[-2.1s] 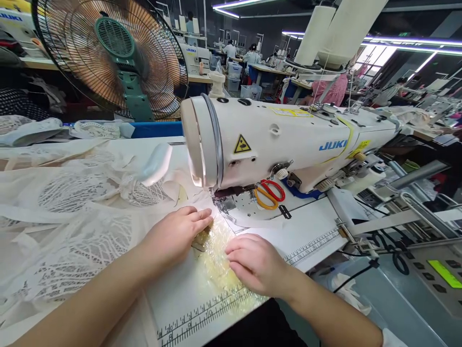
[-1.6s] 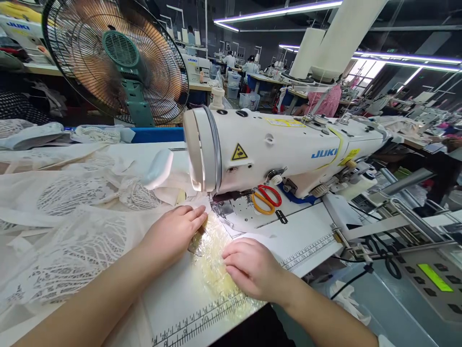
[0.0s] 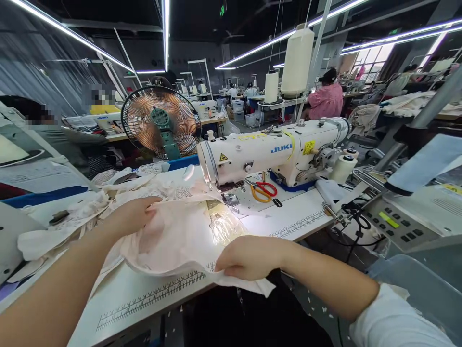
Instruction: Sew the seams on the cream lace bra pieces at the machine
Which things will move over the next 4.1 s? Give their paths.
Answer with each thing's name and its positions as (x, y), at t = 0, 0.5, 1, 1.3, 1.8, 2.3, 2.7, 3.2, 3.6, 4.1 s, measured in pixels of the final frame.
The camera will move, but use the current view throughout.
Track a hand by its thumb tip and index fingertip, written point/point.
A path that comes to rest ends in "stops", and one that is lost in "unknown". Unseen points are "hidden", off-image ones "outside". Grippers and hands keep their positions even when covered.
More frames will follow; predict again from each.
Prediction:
cream lace bra piece: (177, 236) (177, 251) (188, 253) (191, 252) (189, 249) (183, 232) (182, 228) (182, 226) (180, 230) (179, 229)
right hand: (227, 274)/(220, 278) (225, 223)/(220, 224) (207, 250)/(205, 244) (215, 244)/(211, 236) (233, 236)/(227, 230) (235, 230)/(231, 229) stops

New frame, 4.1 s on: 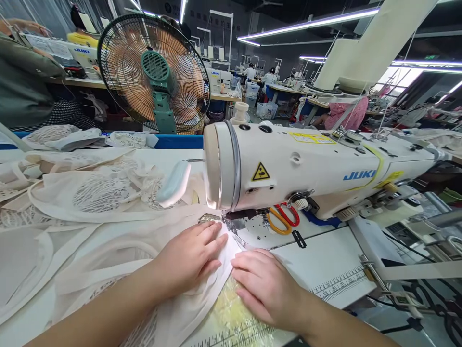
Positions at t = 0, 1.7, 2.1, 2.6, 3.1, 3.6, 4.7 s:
cream lace bra piece: (141, 270) (131, 270) (125, 270) (122, 259) (125, 256) (123, 249) (119, 240)
left hand: (217, 259)/(226, 239) (223, 257)/(230, 253) (220, 266)/(236, 253) (223, 262)/(236, 254) (221, 254)/(233, 245) (217, 243)/(230, 237) (215, 222)/(223, 219)
right hand: (241, 291)/(232, 282) (261, 262)/(251, 266) (275, 244)/(268, 246) (277, 237)/(270, 239) (276, 238)/(268, 242) (273, 239)/(266, 244) (269, 241)/(261, 245)

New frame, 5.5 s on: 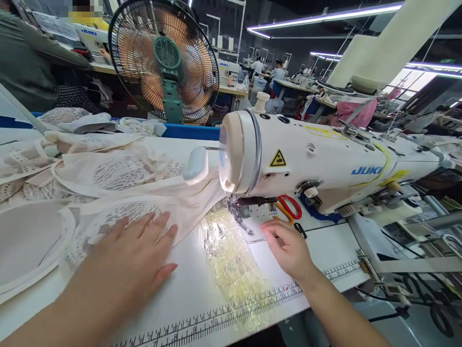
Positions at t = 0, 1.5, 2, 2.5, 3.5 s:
cream lace bra piece: (126, 220) hidden hidden hidden (109, 167)
white elastic tape: (411, 266) (419, 262) (419, 257) (334, 277) (327, 262)
right hand: (267, 231)/(261, 237) (368, 271)/(359, 273) (359, 263)/(351, 261) (293, 258)/(282, 252) (260, 262)/(250, 261)

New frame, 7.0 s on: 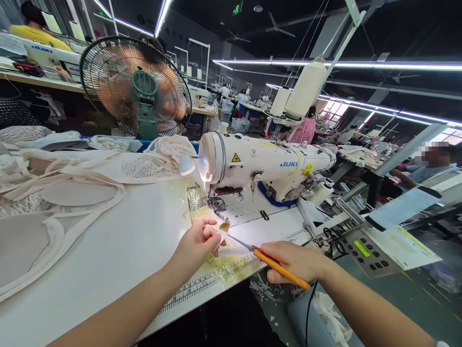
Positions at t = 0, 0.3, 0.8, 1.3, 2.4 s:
red and orange scissors: (269, 260) (258, 262) (261, 263) (257, 199) (252, 195)
white elastic tape: (235, 232) (233, 237) (223, 242) (239, 230) (228, 222)
left hand: (222, 232)/(216, 225) (225, 237)/(218, 226) (225, 239)/(219, 224) (213, 218)/(203, 220) (208, 215)/(198, 217)
right hand: (261, 283)/(272, 268) (251, 283)/(258, 272) (252, 285)/(263, 275) (255, 201)/(260, 199) (252, 249)/(251, 251)

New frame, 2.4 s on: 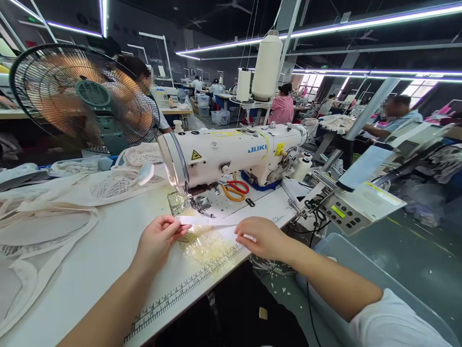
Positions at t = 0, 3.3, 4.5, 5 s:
white elastic tape: (208, 222) (201, 231) (199, 218) (205, 217)
left hand: (186, 220)/(175, 225) (207, 226)/(197, 242) (173, 234)/(180, 236) (171, 195)/(173, 197)
right hand: (235, 241)/(236, 243) (198, 242)/(205, 241) (218, 221)/(219, 227) (216, 222)/(217, 228)

